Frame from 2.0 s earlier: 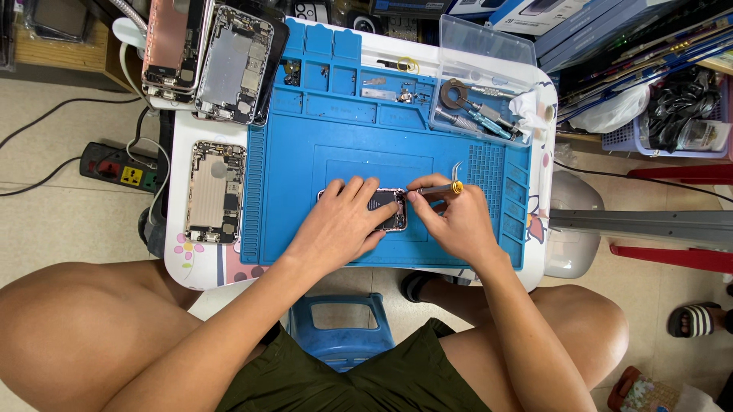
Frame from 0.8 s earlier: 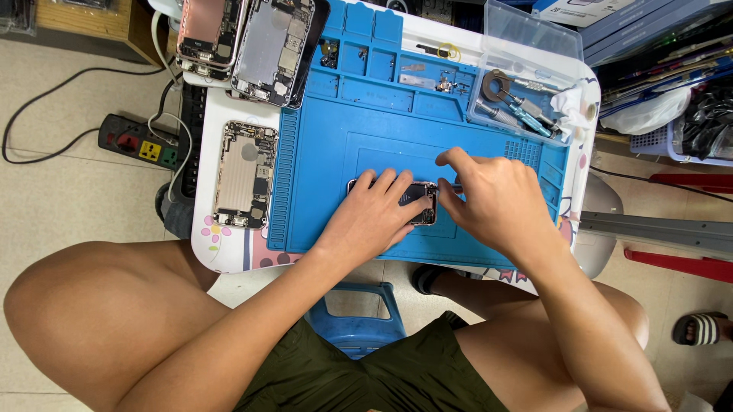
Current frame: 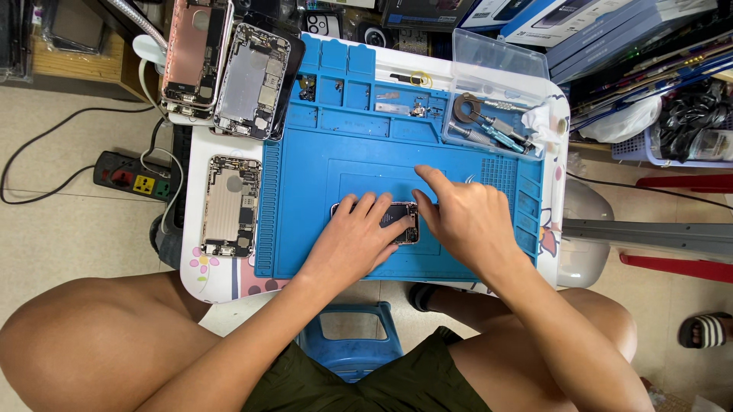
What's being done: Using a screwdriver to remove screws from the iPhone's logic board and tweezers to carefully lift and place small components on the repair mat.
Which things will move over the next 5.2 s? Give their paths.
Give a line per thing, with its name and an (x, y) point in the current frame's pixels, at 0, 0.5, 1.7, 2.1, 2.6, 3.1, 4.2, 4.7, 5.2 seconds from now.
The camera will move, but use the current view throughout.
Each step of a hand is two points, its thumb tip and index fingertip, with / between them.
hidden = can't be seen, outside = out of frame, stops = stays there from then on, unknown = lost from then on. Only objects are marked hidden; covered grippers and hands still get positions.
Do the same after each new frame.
gray precision screwdriver with gold cap: (431, 206) (430, 206) (437, 207) (430, 211) (425, 210) (425, 207) (422, 206) (438, 205) (517, 201)
right hand: (423, 192)/(422, 176) (419, 202)/(419, 187) (427, 203)/(428, 193) (425, 215)/(419, 198) (427, 215)/(413, 200) (421, 208)/(410, 195) (424, 209)/(415, 199) (431, 207)/(426, 194) (510, 196)/(512, 188)

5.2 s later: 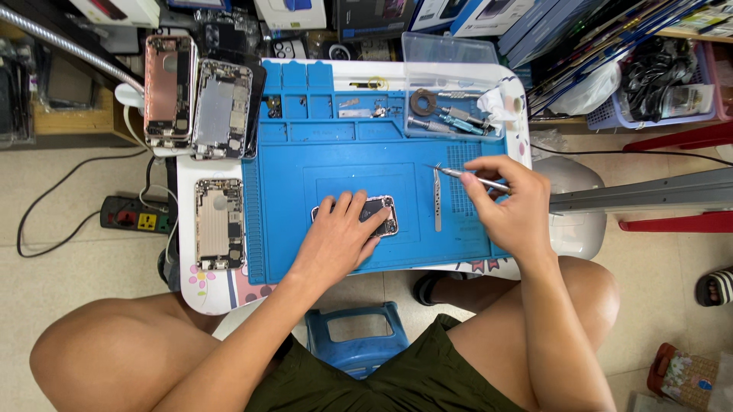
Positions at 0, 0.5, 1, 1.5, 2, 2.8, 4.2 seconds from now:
gray precision screwdriver with gold cap: (472, 179) (478, 163) (459, 170) (452, 170) (455, 171) (454, 163) (464, 110)
right hand: (466, 175)/(465, 167) (473, 164)/(473, 150) (460, 169)/(457, 153) (455, 171)/(450, 154) (456, 170)/(450, 154) (455, 167)/(450, 153) (468, 109)/(465, 99)

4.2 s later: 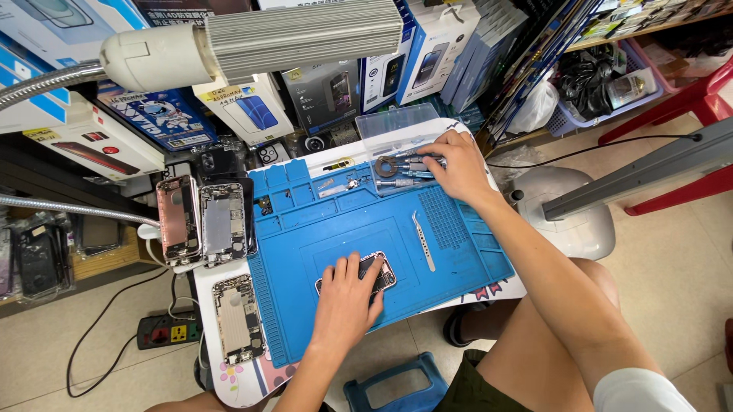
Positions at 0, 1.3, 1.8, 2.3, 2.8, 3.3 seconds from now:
right hand: (424, 158)/(419, 151) (442, 167)/(443, 166) (485, 176)/(486, 179) (473, 183)/(485, 181) (474, 186)/(485, 179) (479, 203)/(489, 182)

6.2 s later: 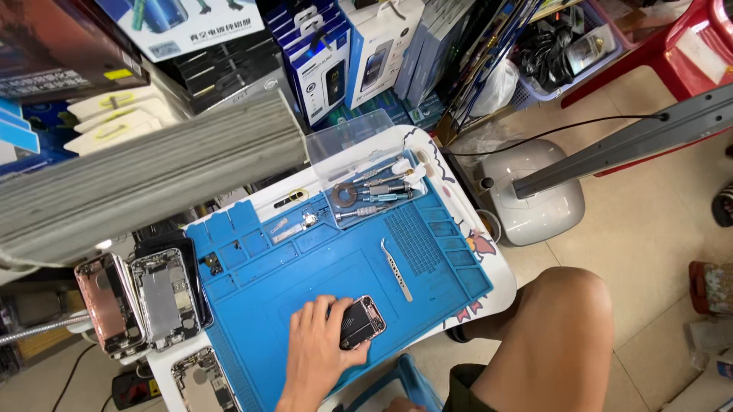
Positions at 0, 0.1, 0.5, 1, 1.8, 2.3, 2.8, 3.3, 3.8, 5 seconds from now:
gray precision screwdriver with gold cap: (381, 182) (381, 182) (381, 182) (381, 182) (394, 183) (414, 271) (379, 288) (376, 290) (373, 302) (355, 309)
left hand: (365, 343)/(349, 306) (365, 347)/(349, 309) (368, 345)/(350, 306) (364, 346)/(353, 312) (362, 343)/(366, 315) stops

